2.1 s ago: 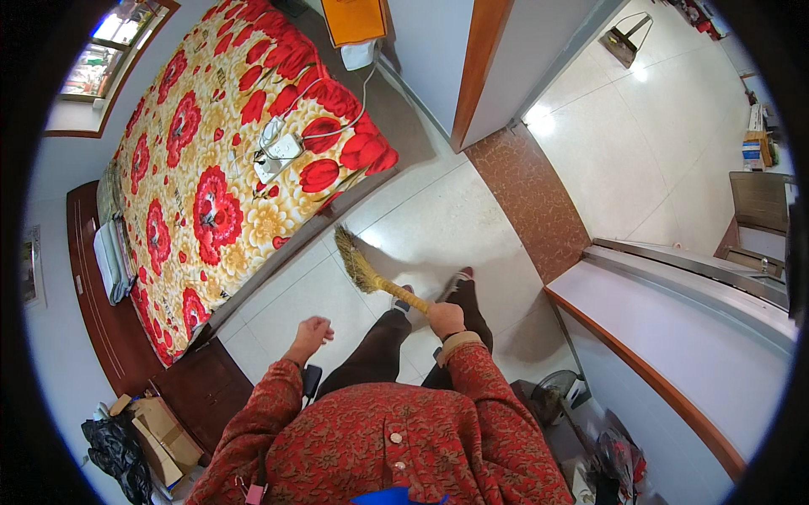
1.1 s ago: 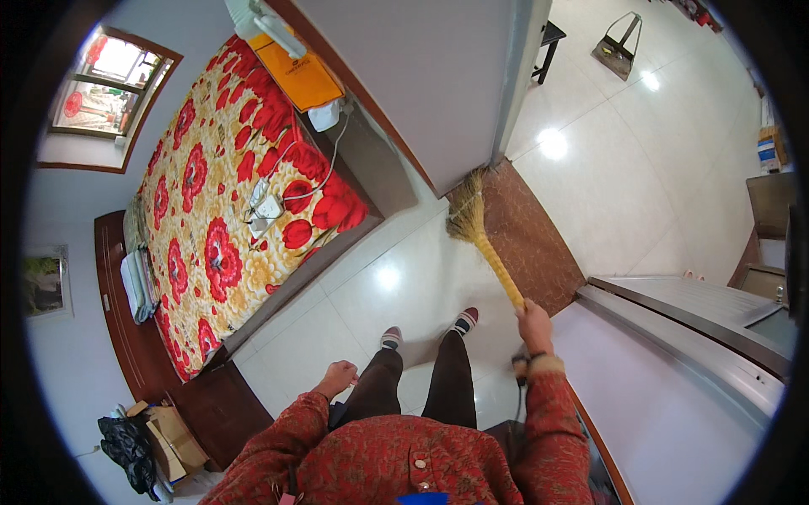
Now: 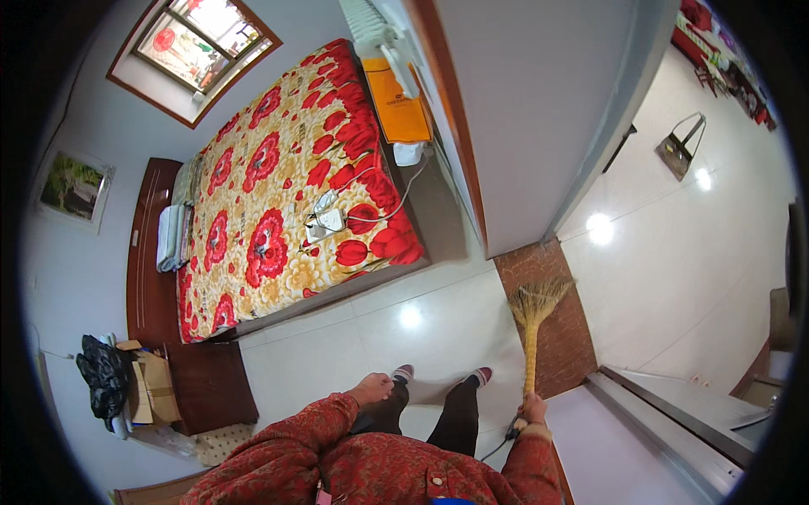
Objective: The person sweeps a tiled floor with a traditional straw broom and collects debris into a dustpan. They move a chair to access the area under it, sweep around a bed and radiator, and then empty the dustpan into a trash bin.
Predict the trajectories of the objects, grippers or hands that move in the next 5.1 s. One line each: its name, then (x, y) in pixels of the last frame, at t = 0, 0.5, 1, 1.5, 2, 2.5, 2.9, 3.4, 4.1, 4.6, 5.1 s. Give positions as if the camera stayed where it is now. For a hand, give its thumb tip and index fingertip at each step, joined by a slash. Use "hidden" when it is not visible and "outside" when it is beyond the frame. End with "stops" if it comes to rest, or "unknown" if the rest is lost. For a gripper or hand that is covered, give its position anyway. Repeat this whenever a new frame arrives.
straw broom with yellow handle: (531, 333) (463, 355) (450, 359) (547, 358) (507, 420) (493, 380) (556, 346) (556, 373) (562, 356) (519, 270) (545, 296)
left hand: (393, 386)/(391, 389) (390, 360)/(390, 362) (333, 376)/(333, 382) (422, 354)/(422, 354) (407, 282)/(402, 287) (410, 272)/(406, 276) (424, 267)/(420, 270) (414, 271)/(410, 274) (431, 287)/(424, 290) (424, 276)/(421, 280) (391, 357)/(390, 361)
right hand: (525, 394)/(523, 400) (481, 418)/(490, 418) (487, 414)/(491, 414) (551, 423)/(557, 425) (427, 469)/(425, 471) (488, 343)/(482, 348) (514, 342)/(515, 346) (514, 361)/(516, 362) (505, 374)/(513, 376) (514, 324)/(511, 321) (539, 356)/(534, 361)

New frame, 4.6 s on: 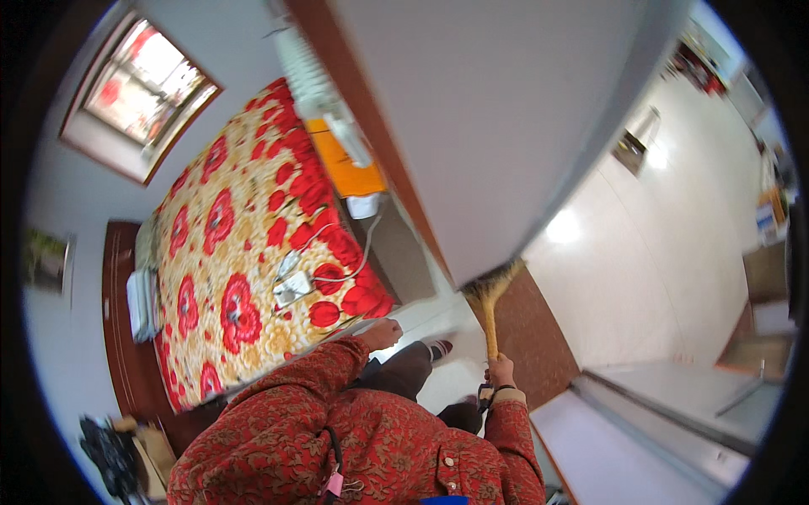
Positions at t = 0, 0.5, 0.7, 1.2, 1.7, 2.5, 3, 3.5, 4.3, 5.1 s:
straw broom with yellow handle: (489, 307) (518, 330) (509, 310) (503, 309) (517, 369) (510, 384) (527, 396) (596, 353) (627, 337) (693, 281)
left hand: (400, 332)/(397, 335) (382, 407)/(382, 410) (384, 420)/(382, 422) (375, 424)/(374, 426) (379, 415)/(379, 418) (338, 387)/(338, 396) (366, 358)/(370, 358) (482, 337)/(480, 337) (570, 248)/(566, 252) (624, 180)/(625, 173)
right hand: (492, 358)/(488, 356) (520, 384)/(517, 389) (511, 349)/(509, 354) (512, 359)/(512, 356) (516, 416)/(517, 416) (530, 460)/(537, 460) (510, 465)/(513, 471) (526, 456)/(527, 460) (594, 396)/(591, 404) (675, 305)/(670, 311)

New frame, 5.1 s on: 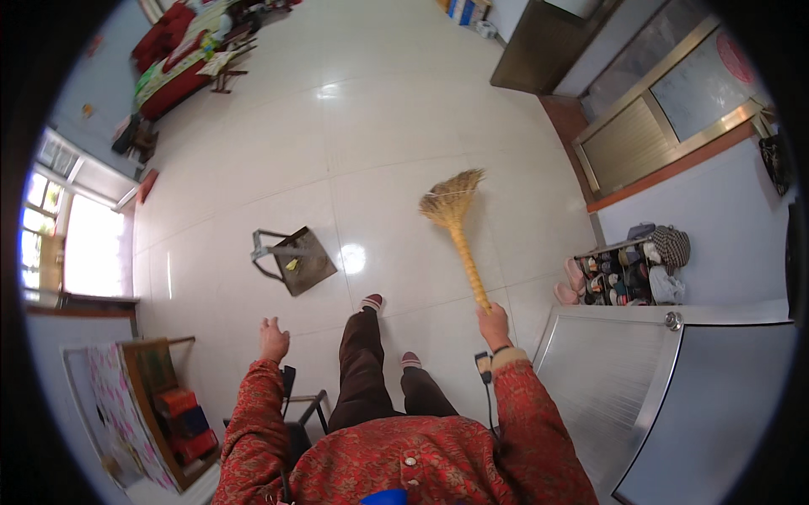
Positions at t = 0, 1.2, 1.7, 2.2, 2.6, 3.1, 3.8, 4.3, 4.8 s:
straw broom with yellow handle: (458, 232) (454, 294) (523, 233) (456, 328) (427, 383) (376, 462) (398, 497) (413, 470) (462, 478)
long-handled metal dustpan: (296, 259) (314, 246) (320, 247) (342, 241) (361, 243) (366, 290) (385, 316) (393, 315) (387, 324)
left hand: (285, 335)/(275, 320) (263, 280)/(266, 259) (255, 266)/(254, 257) (276, 239)/(273, 229) (295, 230)/(292, 218) (271, 240)/(271, 220) (335, 272)/(332, 250) (332, 272)/(330, 254) (318, 283)/(315, 264)
right hand: (480, 307)/(484, 312) (445, 365)/(443, 368) (514, 262)/(509, 264) (422, 385)/(431, 384) (379, 433)/(387, 433) (263, 477)/(255, 480) (359, 477)/(360, 483) (350, 458)/(349, 456) (413, 471)/(419, 474)

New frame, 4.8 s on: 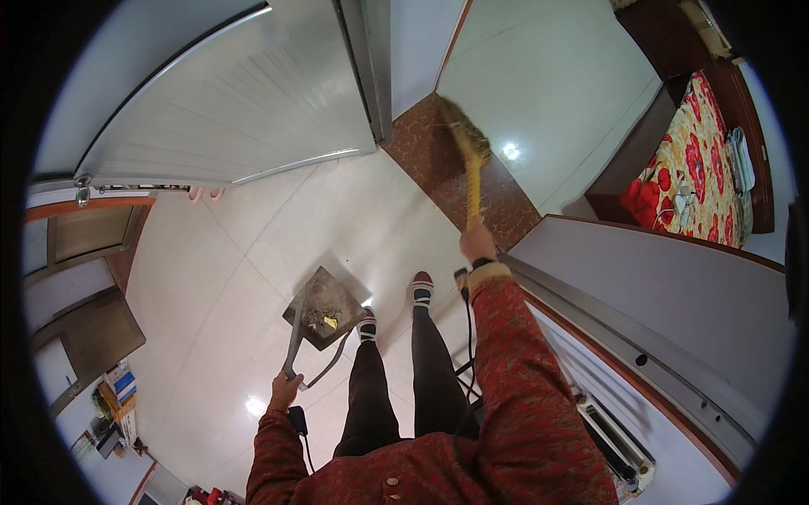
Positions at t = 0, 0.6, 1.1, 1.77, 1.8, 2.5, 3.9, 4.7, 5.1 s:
straw broom with yellow handle: (474, 168) (403, 261) (378, 282) (488, 208) (495, 205) (495, 243) (490, 210) (466, 262) (485, 253)
long-handled metal dustpan: (320, 312) (313, 332) (306, 350) (339, 283) (342, 280) (368, 247) (383, 242) (378, 243) (362, 255)
left hand: (302, 377)/(294, 381) (301, 394)/(295, 400) (290, 400)/(285, 405) (318, 334)/(309, 340) (322, 327)/(312, 334) (364, 276)/(347, 282) (396, 266)/(376, 272) (395, 261)/(377, 267) (377, 275)/(360, 281)
right hand: (469, 233)/(477, 220) (460, 360)/(463, 336) (445, 327)/(438, 317) (513, 298)/(519, 277) (511, 295)/(518, 274) (472, 331)/(486, 316) (481, 295)/(496, 277) (496, 373)/(507, 351) (488, 347)/(501, 330)

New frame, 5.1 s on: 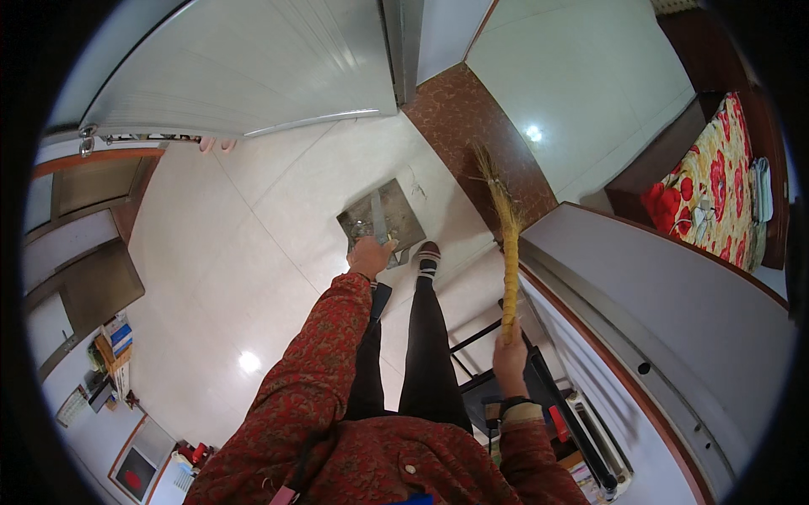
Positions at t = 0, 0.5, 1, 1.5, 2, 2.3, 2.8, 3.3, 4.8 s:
straw broom with yellow handle: (511, 235) (435, 272) (490, 171) (468, 154) (461, 157) (456, 208) (416, 237) (444, 239) (553, 208)
long-handled metal dustpan: (380, 222) (371, 221) (350, 225) (345, 223) (346, 223) (345, 223) (342, 227) (340, 230) (332, 261)
left hand: (394, 244)/(374, 249) (391, 250)/(375, 255) (359, 251)/(344, 261) (355, 249)/(341, 258) (355, 250)/(343, 253) (357, 245)/(344, 256) (365, 246)/(351, 254) (348, 256)/(335, 264) (308, 288)/(300, 300)
right hand: (501, 334)/(516, 318) (470, 375)/(477, 349) (521, 269)/(529, 253) (499, 234)/(503, 211) (471, 241)/(477, 221) (501, 305)/(503, 278) (428, 342)/(439, 315) (488, 349)/(496, 330) (530, 273)/(541, 264)

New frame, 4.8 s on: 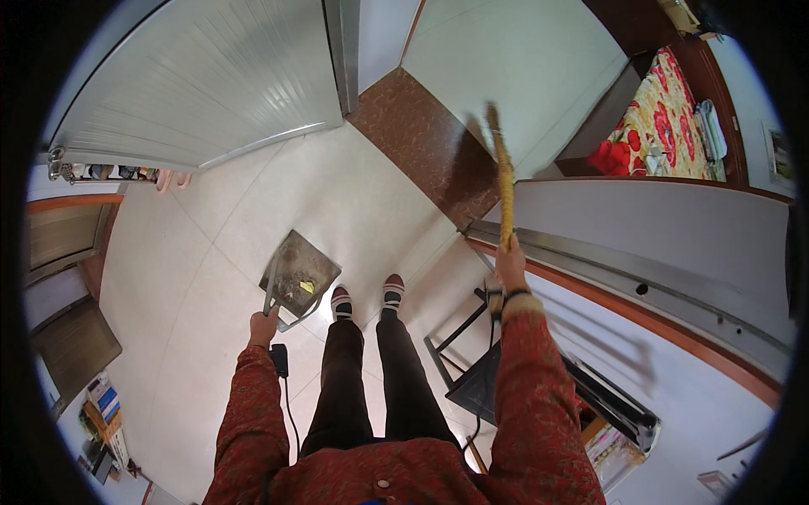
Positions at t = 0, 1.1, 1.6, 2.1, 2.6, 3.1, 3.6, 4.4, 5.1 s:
straw broom with yellow handle: (506, 177) (498, 175) (458, 200) (493, 113) (414, 184) (421, 184) (404, 129) (419, 165) (412, 198)
right hand: (498, 245)/(507, 235) (473, 226)/(481, 218) (480, 311)/(493, 289) (480, 165)/(485, 161) (437, 286)/(443, 258) (414, 288)/(419, 295) (411, 205)/(422, 206) (460, 249)/(468, 241) (435, 294)/(440, 291)

